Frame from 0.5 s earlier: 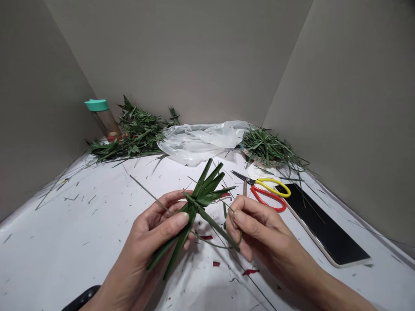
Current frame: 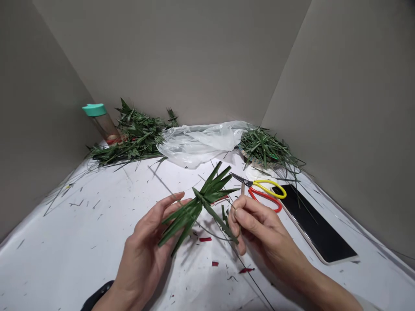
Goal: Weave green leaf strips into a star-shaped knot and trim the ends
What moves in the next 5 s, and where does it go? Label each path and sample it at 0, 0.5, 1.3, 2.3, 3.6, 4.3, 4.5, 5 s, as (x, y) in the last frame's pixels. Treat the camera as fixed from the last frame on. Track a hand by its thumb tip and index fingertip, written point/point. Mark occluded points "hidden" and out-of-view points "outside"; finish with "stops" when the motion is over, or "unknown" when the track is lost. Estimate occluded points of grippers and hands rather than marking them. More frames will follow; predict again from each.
woven green leaf star knot: (200, 200) (218, 178) (226, 185) (251, 229) (233, 214) (223, 220) (223, 221) (218, 211)
left hand: (168, 198)/(180, 198) (195, 208)/(200, 201) (218, 179)/(233, 207) (247, 211)/(239, 230) (238, 212)/(233, 199) (244, 227)/(240, 207) (244, 227)/(238, 209) (240, 221)/(231, 202)
right hand: (233, 209)/(236, 226) (241, 206)/(241, 220) (249, 229)/(244, 241) (241, 192)/(242, 201) (246, 206)/(252, 213) (241, 211)/(248, 222) (241, 208)/(247, 216) (232, 222)/(237, 227)

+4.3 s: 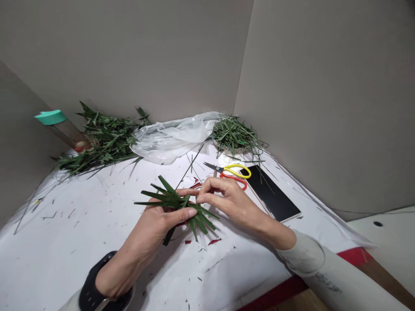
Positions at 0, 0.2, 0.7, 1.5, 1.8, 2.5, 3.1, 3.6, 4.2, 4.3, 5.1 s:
woven green leaf star knot: (182, 206) (183, 206) (181, 199) (182, 199) (184, 203) (178, 210) (197, 242) (196, 240) (197, 238) (197, 235) (170, 217)
left hand: (200, 208)/(199, 193) (200, 208)/(198, 194) (197, 204)/(194, 190) (192, 212)/(190, 216) (192, 215)/(191, 220) (167, 199)/(166, 204) (192, 219)/(190, 226) (192, 218)/(193, 214) (196, 219)/(201, 213) (194, 218)/(199, 218) (169, 202)/(163, 206)
right hand: (197, 196)/(203, 204) (197, 193)/(203, 199) (192, 206)/(198, 210) (193, 204)/(199, 207) (190, 215)/(187, 212) (186, 221)/(185, 215) (185, 223)/(194, 224) (188, 219)/(196, 218) (191, 203)/(198, 210) (192, 201)/(196, 206) (223, 178)/(225, 171)

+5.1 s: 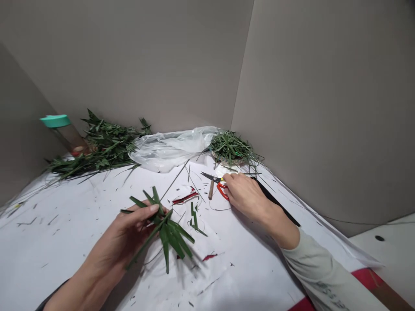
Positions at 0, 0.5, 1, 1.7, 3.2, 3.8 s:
woven green leaf star knot: (163, 223) (153, 227) (138, 231) (143, 241) (156, 241) (161, 239)
red and yellow handled scissors: (220, 184) (221, 183) (212, 209) (219, 222) (222, 228) (215, 205)
left hand: (163, 206)/(156, 211) (154, 200)/(147, 211) (139, 200)/(139, 204) (147, 209)/(146, 210) (165, 213)/(163, 218) (167, 212)/(161, 219)
right hand: (220, 187)/(222, 180) (223, 187)/(225, 180) (198, 209)/(195, 195) (199, 229)/(194, 214) (208, 230)/(215, 238) (193, 206)/(200, 204)

